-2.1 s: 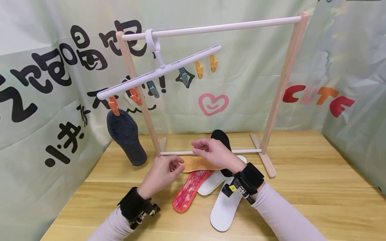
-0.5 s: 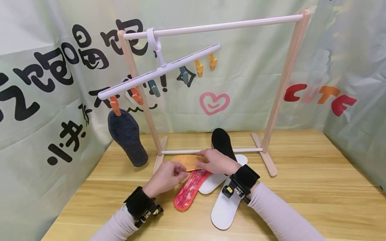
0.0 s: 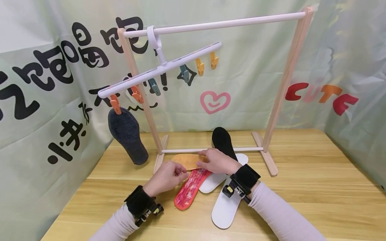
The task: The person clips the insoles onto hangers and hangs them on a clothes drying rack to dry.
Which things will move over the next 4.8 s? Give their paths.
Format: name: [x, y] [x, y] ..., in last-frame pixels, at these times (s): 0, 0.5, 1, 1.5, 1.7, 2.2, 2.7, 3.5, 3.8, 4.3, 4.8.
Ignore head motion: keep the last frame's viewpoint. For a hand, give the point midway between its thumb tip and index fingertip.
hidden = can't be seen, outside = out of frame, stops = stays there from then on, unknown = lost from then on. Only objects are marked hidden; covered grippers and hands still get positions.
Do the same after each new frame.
orange insole: [194, 162] [194, 163] [195, 164] [196, 164] [197, 165] [199, 168] [199, 172] [198, 175] stops
right hand: [201, 160] [200, 161] [200, 163] [200, 163] [201, 163] [201, 163] [201, 165] [203, 171] stops

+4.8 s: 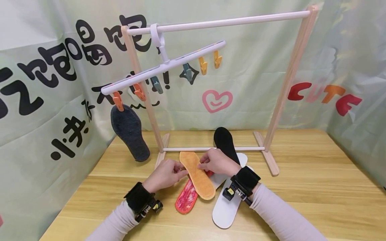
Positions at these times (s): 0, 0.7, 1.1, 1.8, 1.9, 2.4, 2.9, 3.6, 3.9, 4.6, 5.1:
orange insole: [198, 175] [196, 176] [193, 177] [188, 178] [187, 177] [185, 177] [181, 176] [182, 170] [182, 168] [182, 164] [183, 161]
left hand: [189, 176] [189, 173] [189, 171] [187, 170] [187, 170] [187, 167] [187, 164] [185, 158] [185, 156] stops
right hand: [202, 169] [203, 169] [200, 168] [195, 170] [195, 170] [194, 171] [194, 171] [194, 170] [194, 171] [193, 167] [194, 163]

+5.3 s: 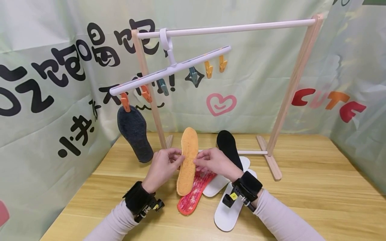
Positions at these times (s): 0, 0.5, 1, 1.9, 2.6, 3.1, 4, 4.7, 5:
orange insole: [188, 161] [189, 158] [188, 155] [177, 149] [169, 144] [164, 142] [160, 139] stops
left hand: [187, 157] [187, 157] [184, 159] [174, 154] [165, 146] [161, 143] [156, 141] stops
right hand: [197, 163] [198, 160] [197, 159] [187, 154] [180, 148] [176, 131] [152, 101] [147, 94] [142, 92]

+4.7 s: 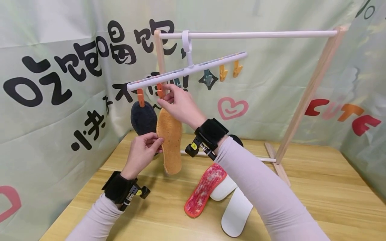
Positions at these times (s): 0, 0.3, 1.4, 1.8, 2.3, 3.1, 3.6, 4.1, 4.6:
right hand: [163, 94] [159, 92] [155, 91] [156, 91] [157, 92] stops

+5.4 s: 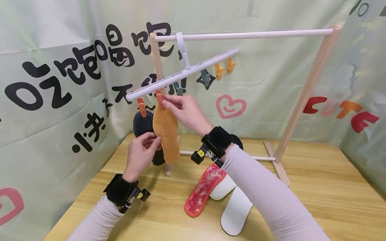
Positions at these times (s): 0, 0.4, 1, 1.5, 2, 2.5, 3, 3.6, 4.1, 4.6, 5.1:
black insole: [238, 141] [238, 141] [238, 141] [238, 141] [238, 141] [238, 141] [238, 141] [238, 141] [238, 141] [238, 141] [240, 157]
left hand: [164, 138] [165, 141] [168, 146] [177, 148] [185, 150] [194, 151] [203, 149] [214, 146] [219, 144] [223, 144] [224, 143]
right hand: [165, 100] [175, 109] [188, 124] [199, 136] [210, 142] [217, 144] [222, 143] [230, 140] [237, 139] [244, 141] [245, 143]

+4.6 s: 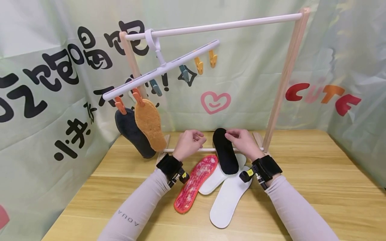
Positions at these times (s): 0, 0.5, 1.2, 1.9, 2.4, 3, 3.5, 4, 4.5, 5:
black insole: [225, 151] [227, 151] [226, 151] [225, 151] [225, 151] [225, 150] [217, 147] [212, 145] [205, 143] [199, 142]
left hand: [209, 139] [210, 138] [211, 143] [215, 149] [218, 150] [219, 149] [214, 145] [209, 142] [202, 142] [198, 142]
right hand: [229, 134] [232, 136] [234, 140] [232, 143] [231, 143] [230, 142] [227, 140] [222, 137] [218, 138] [213, 136]

